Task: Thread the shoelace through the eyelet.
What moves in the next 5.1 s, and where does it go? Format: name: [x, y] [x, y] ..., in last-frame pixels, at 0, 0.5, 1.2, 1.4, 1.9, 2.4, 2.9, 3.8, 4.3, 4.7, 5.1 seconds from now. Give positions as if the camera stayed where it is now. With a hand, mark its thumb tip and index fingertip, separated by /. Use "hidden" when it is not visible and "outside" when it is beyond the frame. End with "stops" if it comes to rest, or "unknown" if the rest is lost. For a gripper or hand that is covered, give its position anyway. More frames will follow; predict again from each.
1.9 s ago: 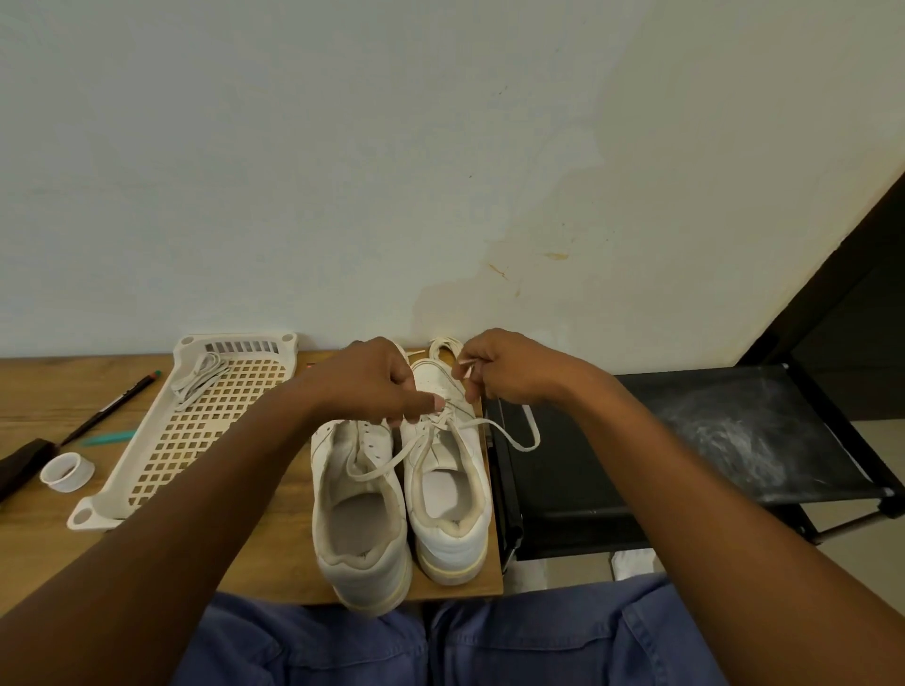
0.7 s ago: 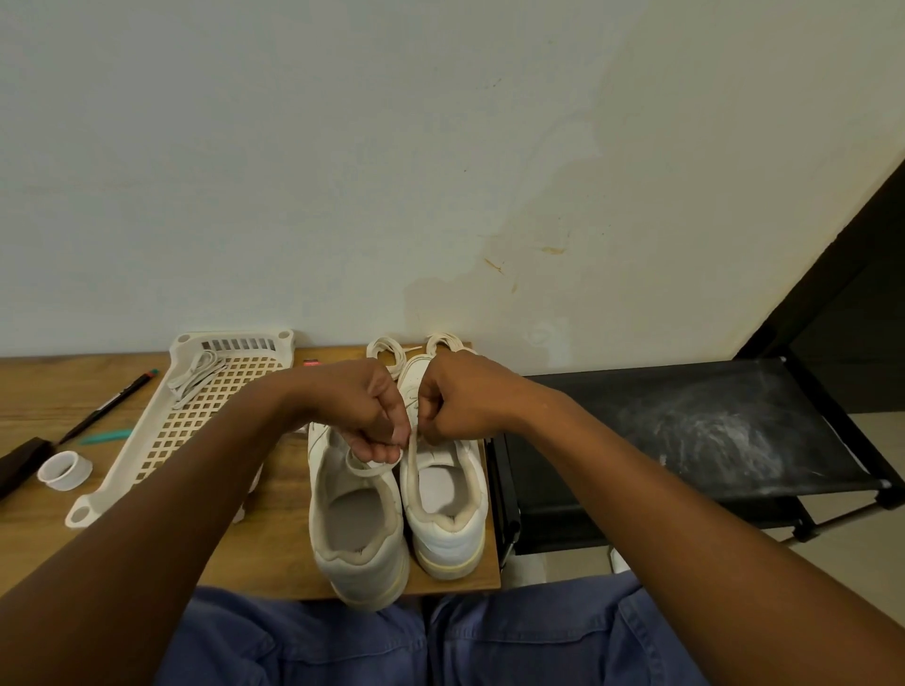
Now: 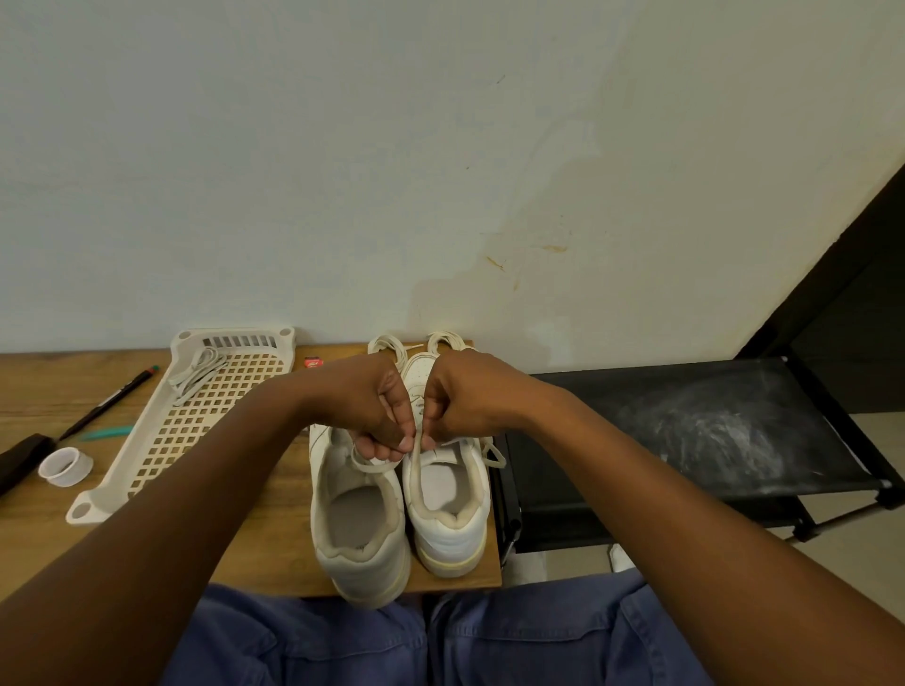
white shoelace: [419, 436] [423, 431] [431, 426] [429, 424] [428, 422] [430, 421] [429, 420] [430, 420] [425, 406] [427, 395] [435, 396]
left hand: [399, 445]/[407, 442] [395, 435]/[403, 433] [407, 440]/[404, 438] [393, 425]/[395, 423] [387, 397]/[379, 416] [408, 437]/[409, 436] [403, 432]/[413, 428] [404, 416]/[394, 424] [412, 358]/[424, 351] [392, 307]/[408, 299] [377, 299]/[392, 290]
right hand: [424, 439]/[428, 433] [424, 426]/[415, 393] [457, 467]/[425, 401] [454, 461]/[428, 402] [453, 455]/[428, 406] [449, 451]/[428, 405] [447, 453]/[428, 404] [447, 452]/[428, 405] [432, 426]/[426, 393] [410, 339]/[412, 352] [437, 292]/[438, 330]

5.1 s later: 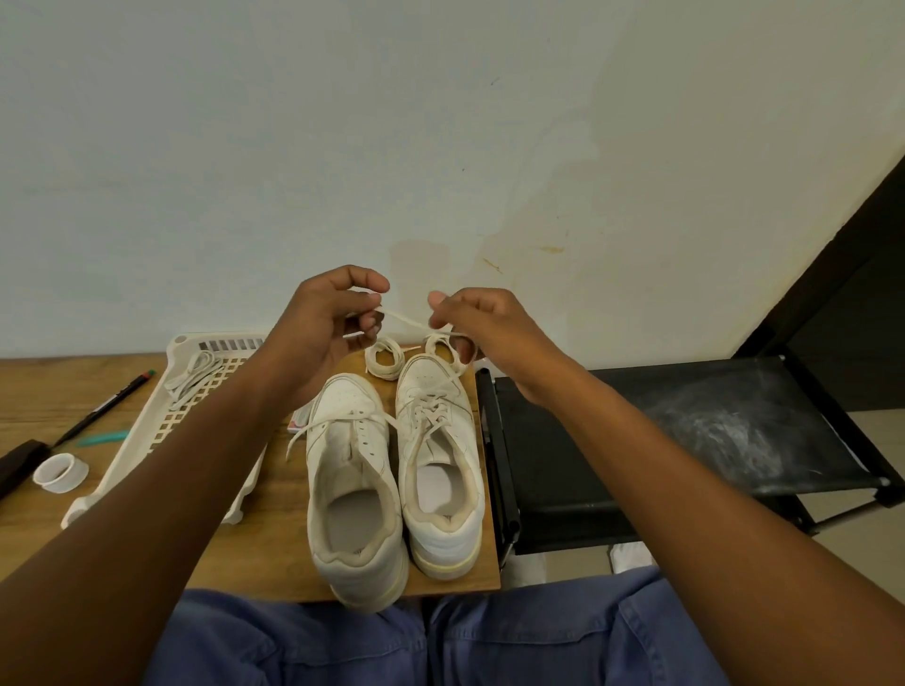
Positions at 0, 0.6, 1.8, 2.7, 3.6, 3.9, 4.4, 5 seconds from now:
white shoelace: [431, 399] [432, 403] [452, 398] [452, 415] stops
left hand: [373, 302]/[388, 292] [380, 308]/[403, 275] [442, 426]/[448, 429] [453, 428]/[452, 427] [487, 470]/[473, 405] [481, 482]/[458, 398] [465, 479]/[437, 394] [459, 458]/[438, 388]
right hand: [433, 294]/[435, 332] [417, 374]/[438, 344] [464, 436]/[464, 435] [478, 442]/[474, 438] [478, 430]/[472, 432] [496, 366]/[482, 373] [471, 426]/[481, 438] [476, 433]/[474, 427]

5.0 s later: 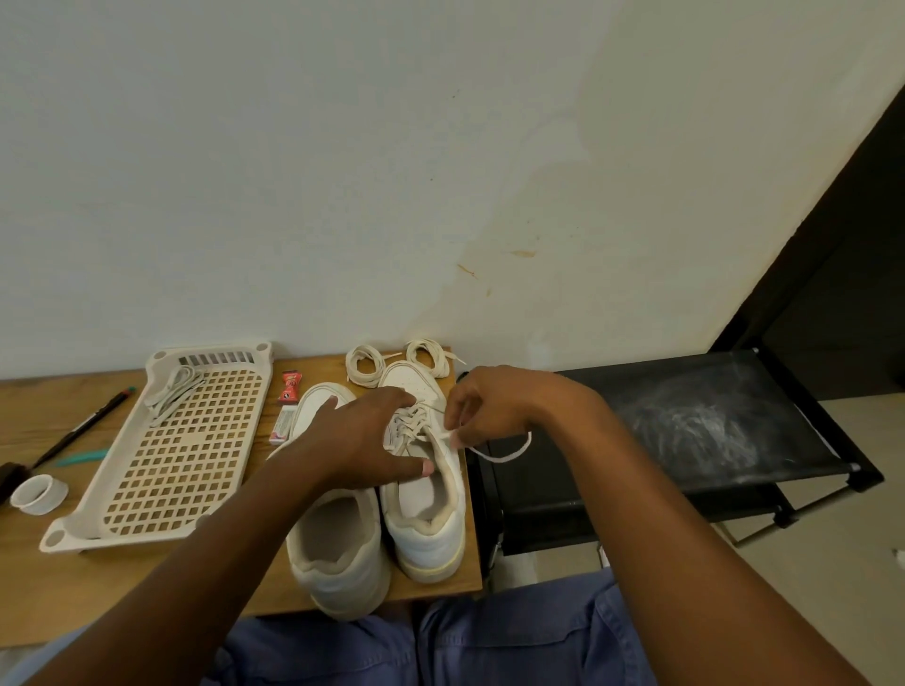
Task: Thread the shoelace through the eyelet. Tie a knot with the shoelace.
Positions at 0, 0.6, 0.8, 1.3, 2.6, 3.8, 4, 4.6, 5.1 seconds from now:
white shoelace: [424, 423] [419, 424] [416, 423] [417, 425] [409, 423] [395, 412] [395, 416] [366, 383] [390, 407]
left hand: [436, 463]/[416, 394] [427, 461]/[418, 394] [427, 461]/[417, 394] [430, 462]/[416, 396] [390, 449]/[384, 445] [356, 259]/[376, 317] [358, 250]/[383, 300] [311, 265]/[336, 296] [329, 274]/[353, 292]
right hand: [452, 437]/[451, 431] [445, 439]/[440, 431] [444, 440]/[440, 441] [436, 432]/[450, 455] [437, 440]/[439, 438] [413, 304]/[392, 315] [413, 335]/[405, 339] [356, 518]/[355, 500] [377, 373]/[376, 374]

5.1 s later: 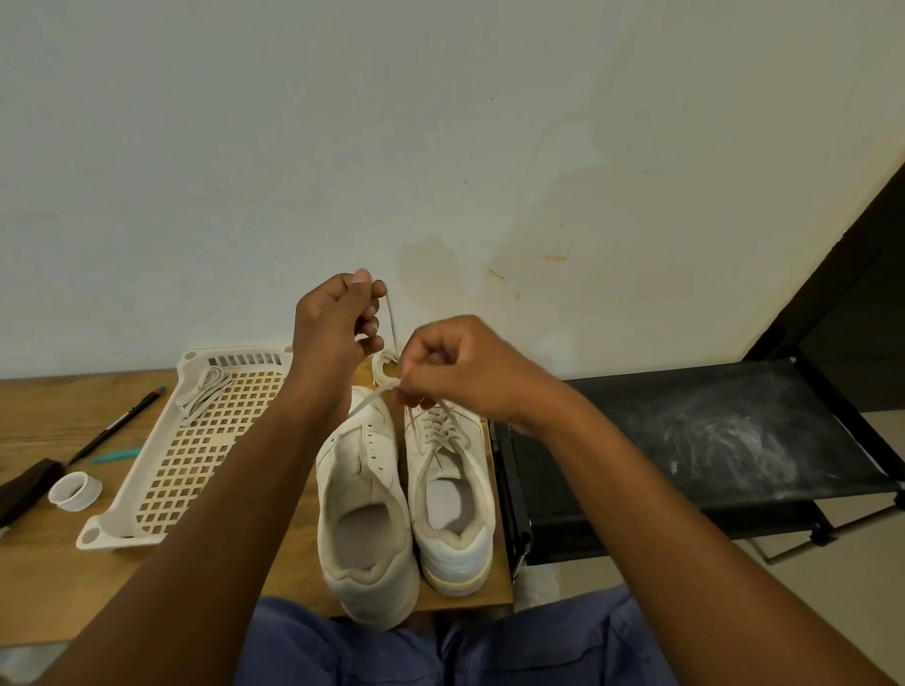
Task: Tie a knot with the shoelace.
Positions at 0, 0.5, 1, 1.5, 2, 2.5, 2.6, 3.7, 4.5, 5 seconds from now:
white shoelace: [424, 413] [442, 399] [445, 401] [443, 401] [443, 401] [440, 400] [440, 400] [439, 394] [418, 382] [411, 387]
left hand: [365, 277]/[388, 296] [415, 313]/[448, 308] [431, 303]/[420, 269] [419, 295]/[415, 280] [421, 303]/[423, 291] [419, 301]/[424, 292] [421, 304]/[426, 296] [424, 313]/[434, 282] [467, 448]/[462, 425] [468, 442]/[465, 426]
right hand: [413, 378]/[411, 380] [489, 288]/[479, 271] [453, 315]/[446, 305] [451, 316]/[446, 305] [447, 311]/[441, 318] [437, 314]/[433, 318] [436, 312]/[433, 313] [450, 286]/[443, 286] [373, 241]/[369, 237] [369, 238]/[366, 236]

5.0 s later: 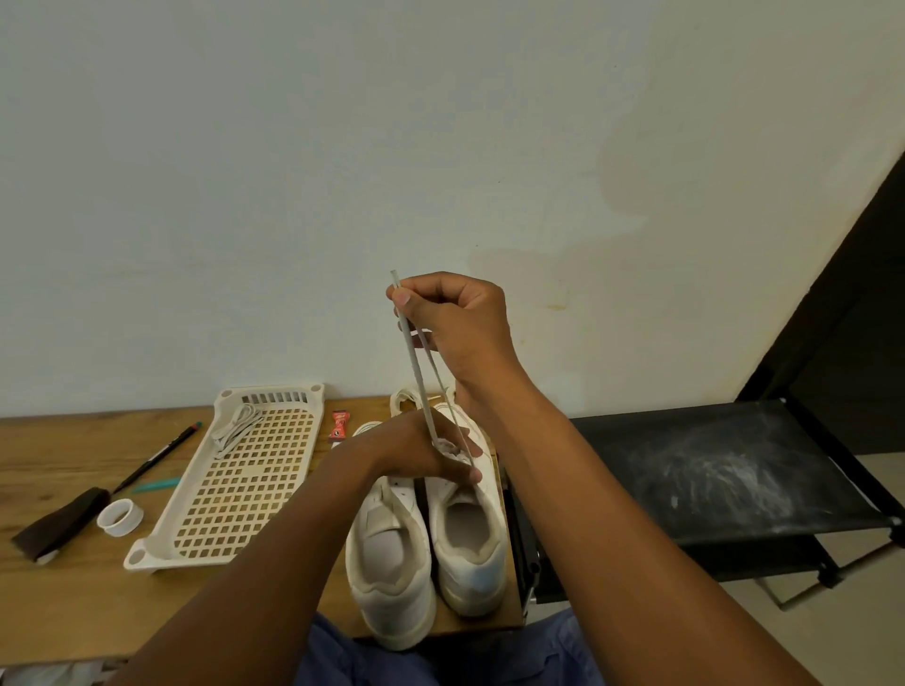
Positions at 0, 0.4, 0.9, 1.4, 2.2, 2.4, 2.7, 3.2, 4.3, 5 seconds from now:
white shoelace: [434, 417] [460, 412] [425, 427] [452, 434] [455, 445] [452, 445] [457, 442] [452, 451] [445, 452] [449, 461]
left hand: [481, 470]/[478, 456] [477, 390]/[476, 412] [444, 378]/[449, 408] [416, 399]/[399, 436] [451, 447]/[464, 446] [454, 454]/[459, 448] [455, 443]/[459, 429] [445, 445]/[454, 444] [428, 445]/[424, 460] [424, 448]/[434, 459]
right hand: [402, 296]/[400, 295] [466, 309]/[463, 301] [410, 453]/[426, 451] [460, 369]/[446, 383] [469, 366]/[452, 378] [470, 373]/[453, 382] [464, 422]/[458, 433] [461, 445]/[459, 417] [463, 457]/[442, 439] [472, 464]/[439, 458]

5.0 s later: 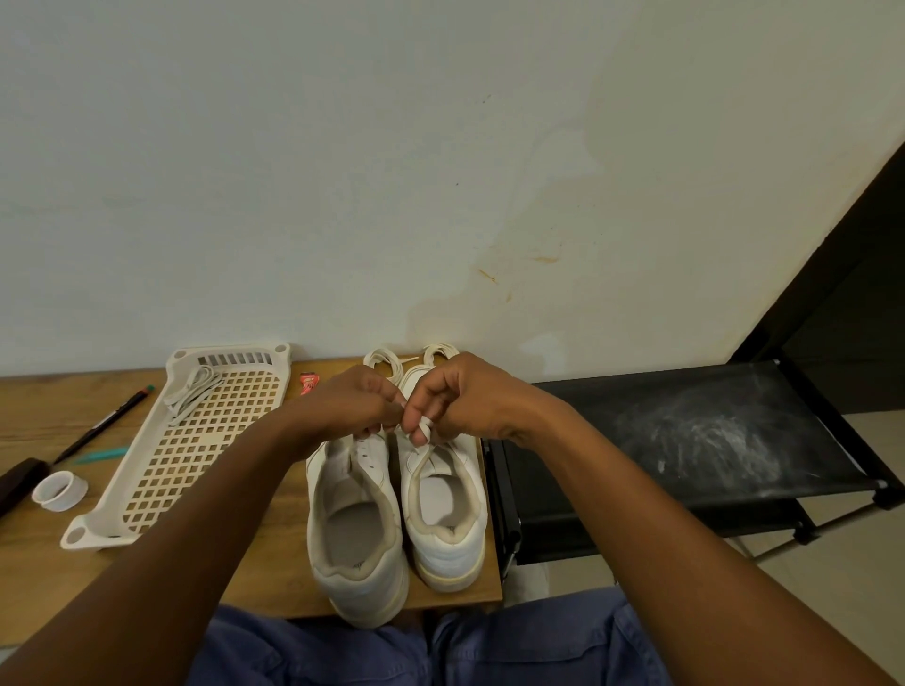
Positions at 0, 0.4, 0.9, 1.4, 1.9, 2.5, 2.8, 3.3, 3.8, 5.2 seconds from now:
left hand: [397, 415]/[408, 427] [401, 415]/[412, 427] [418, 410]/[413, 428] [390, 448]/[389, 446] [421, 442]/[423, 438] [439, 405]/[426, 437] [423, 394]/[426, 392] [430, 418]/[426, 392] [431, 412]/[425, 390] [430, 398]/[423, 372]
right hand: [449, 434]/[412, 427] [401, 419]/[413, 420] [459, 332]/[486, 385] [523, 447]/[537, 444] [454, 455]/[460, 449] [442, 407]/[459, 428] [436, 400]/[438, 404] [438, 409]/[437, 393] [435, 418]/[435, 391] [438, 423]/[437, 412]

